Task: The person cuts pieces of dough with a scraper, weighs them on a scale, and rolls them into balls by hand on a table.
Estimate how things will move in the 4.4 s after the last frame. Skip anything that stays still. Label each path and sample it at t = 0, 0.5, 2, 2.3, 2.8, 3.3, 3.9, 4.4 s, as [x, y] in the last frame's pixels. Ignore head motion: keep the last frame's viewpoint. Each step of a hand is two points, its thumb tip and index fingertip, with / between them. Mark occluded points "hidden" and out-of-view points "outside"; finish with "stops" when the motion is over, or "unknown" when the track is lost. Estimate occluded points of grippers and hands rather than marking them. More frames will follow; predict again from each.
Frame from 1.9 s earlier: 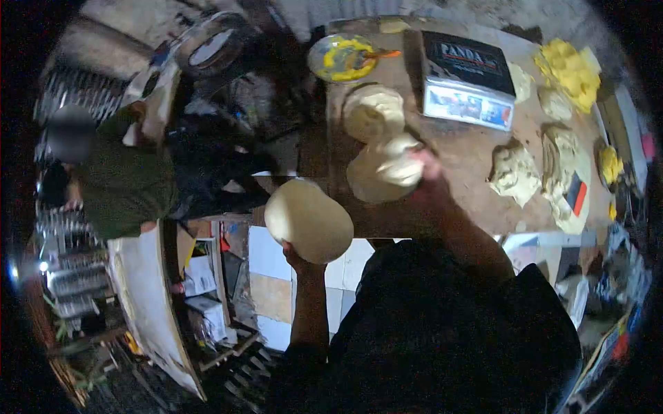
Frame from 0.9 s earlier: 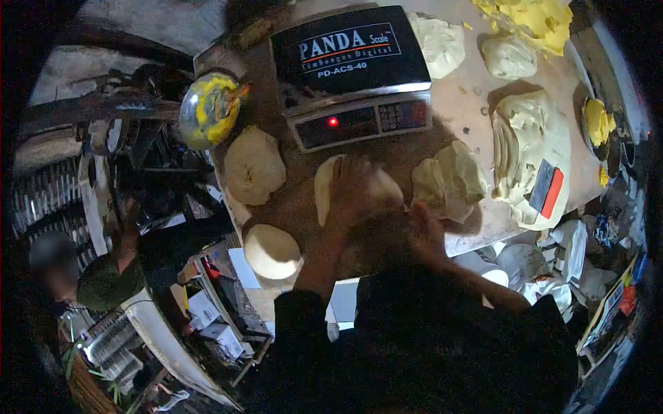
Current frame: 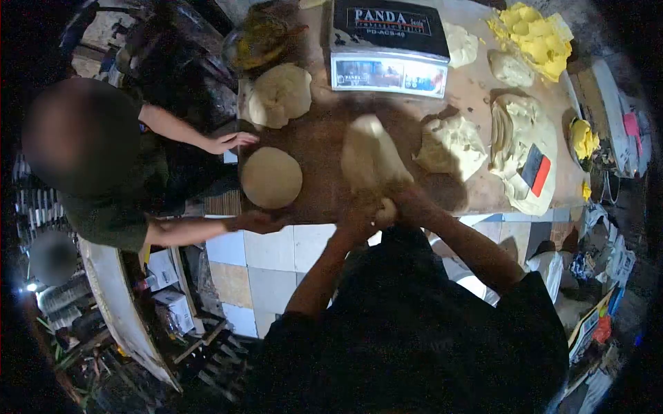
pale dough portion: [373, 166] [366, 130] [369, 144] [372, 157] [372, 151] [362, 136] [361, 146] [349, 198]
left hand: [381, 227]/[381, 203] [373, 115]/[355, 94] [381, 127]/[367, 114] [381, 153]/[368, 138] [387, 194]/[377, 169] [358, 122]/[339, 104] [377, 130]/[358, 98] [355, 197]/[336, 172]
right hand: [388, 214]/[385, 193] [397, 133]/[400, 120] [389, 150]/[388, 136] [388, 165]/[387, 150] [392, 191]/[384, 167] [354, 105]/[348, 96] [389, 146]/[388, 137] [341, 186]/[345, 169]

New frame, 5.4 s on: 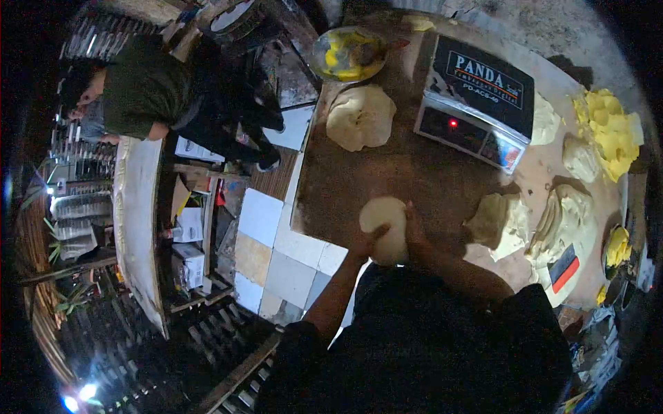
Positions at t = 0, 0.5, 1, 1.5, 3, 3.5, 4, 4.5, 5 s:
pale dough portion: [384, 229] [326, 202] stops
pale dough portion: [360, 118] [360, 118] [357, 133] [419, 211] [421, 215] [433, 178] [402, 251] [419, 241] [436, 182]
left hand: [385, 225]/[367, 207] [319, 212]/[290, 193] [288, 197]/[271, 176] [311, 159]/[293, 140] [402, 276]/[408, 258] [447, 175]/[441, 152] [412, 269]/[412, 244] [412, 276]/[415, 255] [457, 178]/[442, 154]
right hand: [400, 207]/[389, 209] [364, 171]/[367, 166] [367, 149]/[377, 137] [417, 256]/[422, 245] [416, 269]/[419, 247] [443, 200]/[461, 187] [412, 263]/[411, 239] [414, 277]/[421, 260] [457, 191]/[465, 182]

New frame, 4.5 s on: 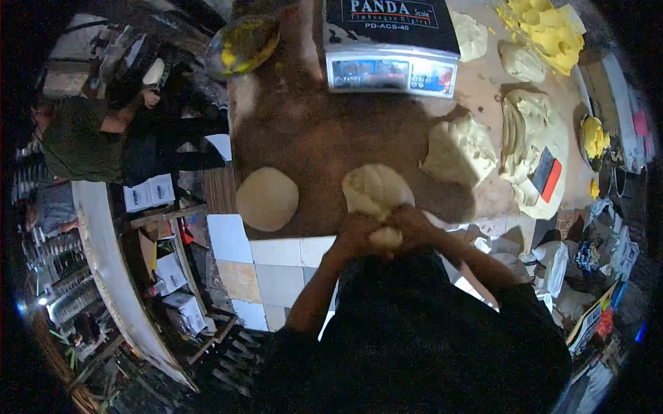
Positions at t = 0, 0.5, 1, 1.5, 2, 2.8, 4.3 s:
pale dough portion: [377, 201] [371, 129] [361, 223] [386, 195] [378, 158] [359, 204] [259, 120]
left hand: [384, 241]/[379, 217] [390, 119]/[367, 102] [374, 206]/[360, 188] [393, 245]/[382, 214] [379, 163]/[357, 139] [371, 205]/[347, 172] [252, 123]/[228, 129]
right hand: [386, 241]/[387, 220] [396, 134]/[402, 121] [377, 238]/[369, 214] [404, 237]/[391, 208] [361, 127]/[356, 120] [356, 186]/[357, 176] [290, 106]/[292, 105]

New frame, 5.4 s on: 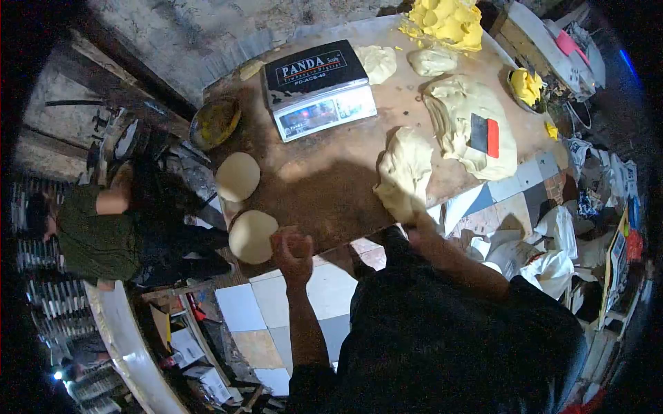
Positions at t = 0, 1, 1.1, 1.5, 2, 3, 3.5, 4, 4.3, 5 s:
pale dough portion: [404, 174] [384, 178] [388, 194] [394, 171] [380, 148] [397, 202] [378, 160] [392, 182] [401, 183] [401, 179]
left hand: [309, 237]/[294, 229] [413, 200]/[401, 190] [414, 219]/[402, 207] [404, 222]/[403, 204] [386, 126]/[370, 109] [408, 219]/[398, 205] [390, 143]/[375, 136] [401, 184]/[392, 183] [418, 216]/[406, 200] [402, 175]/[386, 164]
right hand: [414, 201]/[408, 200] [405, 195]/[400, 174] [410, 208]/[400, 189] [413, 206]/[406, 194] [404, 149]/[406, 139] [416, 220]/[402, 202] [395, 151]/[398, 137] [398, 189]/[391, 181] [417, 210]/[410, 196] [377, 161]/[369, 155]

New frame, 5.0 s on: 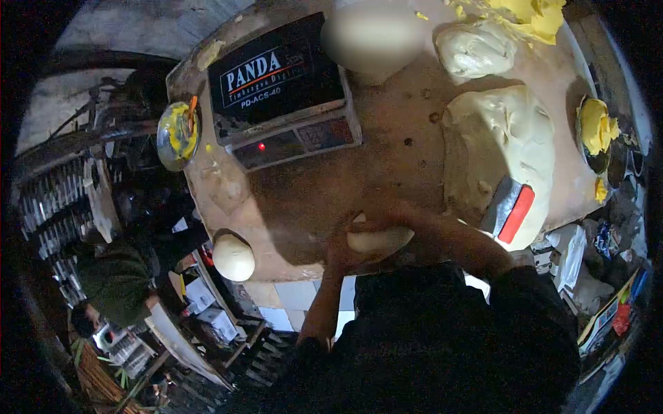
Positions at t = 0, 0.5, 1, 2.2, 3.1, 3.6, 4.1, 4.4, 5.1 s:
pale dough portion: [378, 234] [362, 216] [351, 249] [201, 206] [205, 199] stops
pale dough portion: [375, 41] [375, 41] [375, 41] [375, 41] [367, 34] [378, 118] [379, 247] [401, 207] [356, 283]
left hand: [374, 244]/[361, 218] [377, 226]/[366, 197] [353, 257]/[339, 228] [202, 214]/[187, 215] [258, 242]/[232, 236] [259, 294]/[240, 290] [297, 290]/[282, 279] [424, 231]/[431, 205] [368, 309]/[363, 291]
right hand: [350, 217]/[345, 198] [372, 206]/[371, 194] [330, 242]/[330, 229] [194, 194]/[201, 189] [373, 38]/[356, 34] [409, 148]/[397, 134] [397, 234]/[388, 217] [451, 231]/[456, 215] [363, 295]/[367, 282]

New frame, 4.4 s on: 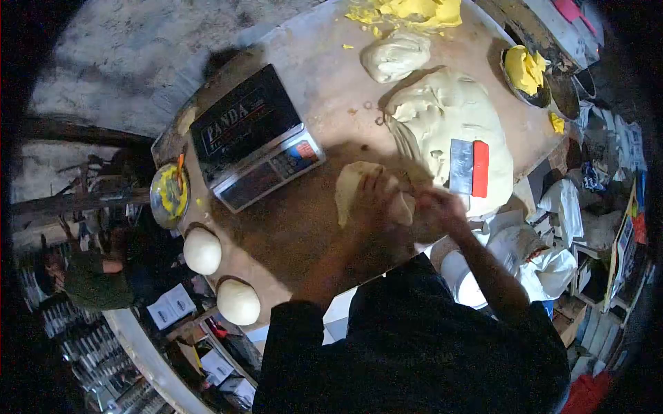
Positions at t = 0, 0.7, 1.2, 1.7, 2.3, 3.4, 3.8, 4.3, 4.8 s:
pale dough portion: [371, 195] [350, 269] [344, 242] [340, 208] [337, 263] [339, 286] [355, 251] [341, 199] [344, 218]
left hand: [400, 212]/[397, 186] [372, 297]/[361, 280] [335, 257]/[321, 241] [358, 212]/[339, 185] [361, 305]/[353, 285] [362, 295]/[356, 278] [373, 285]/[366, 268] [340, 201]/[327, 187] [352, 217]/[335, 181]
right hand: [422, 199]/[422, 186] [364, 286]/[363, 272] [371, 251]/[366, 233] [342, 220]/[344, 201] [358, 296]/[343, 274] [345, 292]/[334, 273] [370, 293]/[356, 271] [322, 185]/[320, 171] [362, 205]/[361, 194]

